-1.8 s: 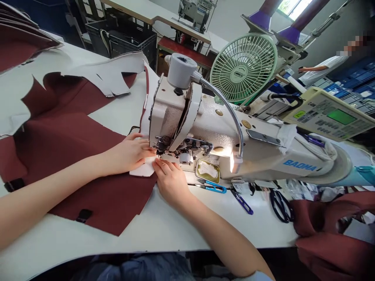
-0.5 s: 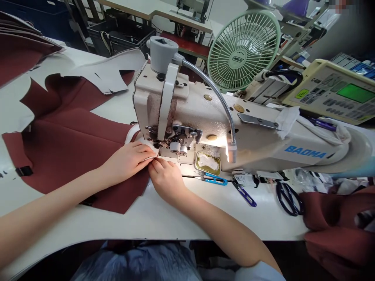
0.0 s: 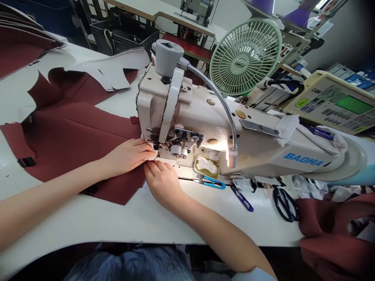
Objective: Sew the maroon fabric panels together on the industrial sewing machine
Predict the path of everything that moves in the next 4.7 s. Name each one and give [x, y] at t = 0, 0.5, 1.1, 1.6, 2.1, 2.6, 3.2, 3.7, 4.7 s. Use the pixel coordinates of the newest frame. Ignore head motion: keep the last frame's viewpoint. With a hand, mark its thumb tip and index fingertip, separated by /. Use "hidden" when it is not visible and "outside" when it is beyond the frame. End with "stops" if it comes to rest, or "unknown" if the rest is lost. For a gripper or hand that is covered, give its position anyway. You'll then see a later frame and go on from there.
large maroon fabric assembly with white backing: [79, 133] [81, 130] [83, 127] [83, 126] [81, 128] [84, 127] [85, 128] [84, 127] [87, 126]
right hand: [149, 170]/[146, 166] [148, 175]/[144, 171] [148, 173]/[144, 167] [150, 172]/[145, 164] [150, 172]/[146, 163] [151, 172]/[146, 161] [148, 172]/[145, 158] stops

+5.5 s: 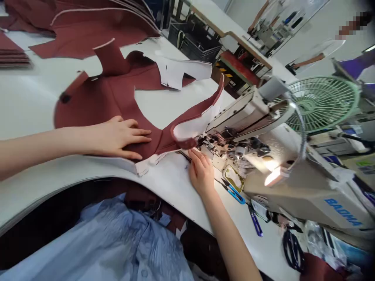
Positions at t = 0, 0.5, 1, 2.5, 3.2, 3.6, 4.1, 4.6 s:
large maroon fabric assembly with white backing: [120, 109] [78, 120] [75, 122] [89, 126] [90, 127] [88, 126] [81, 127] [64, 126]
left hand: [141, 155]/[151, 139] [138, 167]/[146, 162] [138, 163]/[146, 160] [132, 172]/[158, 156] [134, 171]/[156, 159] [133, 176]/[158, 157] [141, 174]/[159, 161] unknown
right hand: [193, 164]/[186, 151] [161, 165]/[147, 147] [133, 162]/[115, 153] [139, 184]/[132, 180] [130, 190]/[129, 186] [131, 193]/[127, 188] [175, 178]/[178, 154] [155, 171]/[155, 155]

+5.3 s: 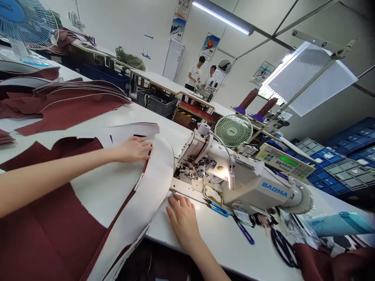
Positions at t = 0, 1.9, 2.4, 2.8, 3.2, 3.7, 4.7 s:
large maroon fabric assembly with white backing: [62, 215] hidden outside hidden hidden hidden hidden
long curved maroon fabric strip: [70, 117] [70, 117] [70, 117] [70, 117] [70, 117] [100, 113] [137, 155]
left hand: [148, 156]/[151, 148] outside outside outside [112, 140]/[113, 134] [100, 138]/[99, 141] outside

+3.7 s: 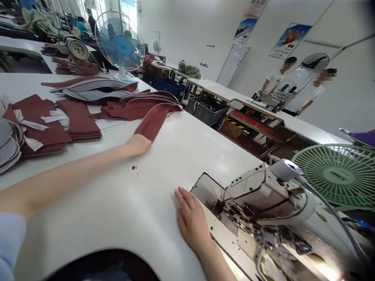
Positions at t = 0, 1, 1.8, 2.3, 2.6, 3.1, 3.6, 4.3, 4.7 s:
long curved maroon fabric strip: [152, 123] [167, 185] [218, 184] [224, 184] [224, 185] [225, 184] [228, 185] stops
short maroon panel with grey backing: hidden [25, 130] [185, 185] [188, 188] [187, 186] [185, 186] [188, 188] stops
left hand: [147, 146]/[146, 148] [54, 121]/[54, 127] [203, 216]/[211, 222] [203, 221]/[214, 224] [200, 222]/[212, 223] [199, 221]/[212, 222] [206, 224]/[217, 223] [208, 222]/[217, 221] [203, 220]/[211, 228]
right hand: [181, 211]/[173, 193] [177, 232]/[168, 207] [200, 243]/[194, 226] [200, 240]/[197, 230] [199, 241]/[197, 232] [201, 242]/[197, 232] [209, 246]/[203, 236] [210, 240]/[206, 233] [209, 245]/[208, 251]

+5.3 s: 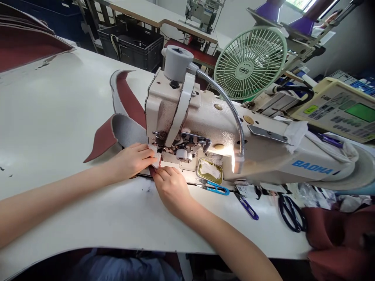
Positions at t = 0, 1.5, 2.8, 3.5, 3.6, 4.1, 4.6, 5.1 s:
long curved maroon fabric strip: [130, 105] [147, 97] [136, 109] [117, 114] [119, 116] [124, 116] stops
short maroon panel with grey backing: [120, 133] [121, 116] [100, 131] [89, 141] [87, 142] [84, 140] [86, 138] [90, 137]
left hand: [151, 160]/[155, 163] [156, 150]/[156, 152] [134, 162]/[141, 162] [138, 175]/[142, 172] [137, 175]/[142, 173] [130, 168]/[141, 169] [132, 171]/[145, 165] [137, 176]/[148, 170]
right hand: [156, 176]/[154, 176] [155, 167]/[154, 154] [204, 149]/[203, 144] [153, 172]/[147, 175] [154, 169]/[147, 171] [151, 169]/[147, 167] [148, 171]/[149, 166] [152, 172]/[151, 166]

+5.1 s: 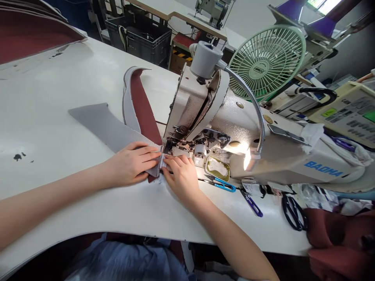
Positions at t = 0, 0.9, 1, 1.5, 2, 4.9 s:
long curved maroon fabric strip: [142, 111] [144, 107] [146, 105] [157, 105] [156, 103] hidden
short maroon panel with grey backing: [108, 129] [112, 124] [111, 122] [129, 120] [129, 122] hidden
left hand: [150, 169]/[161, 163] [148, 160]/[161, 153] [151, 157]/[164, 150] [157, 157]/[169, 151] [157, 159]/[167, 155] unknown
right hand: [164, 166]/[163, 160] [164, 163]/[159, 157] [167, 160]/[163, 154] [172, 160]/[168, 155] [168, 165]/[169, 169] unknown

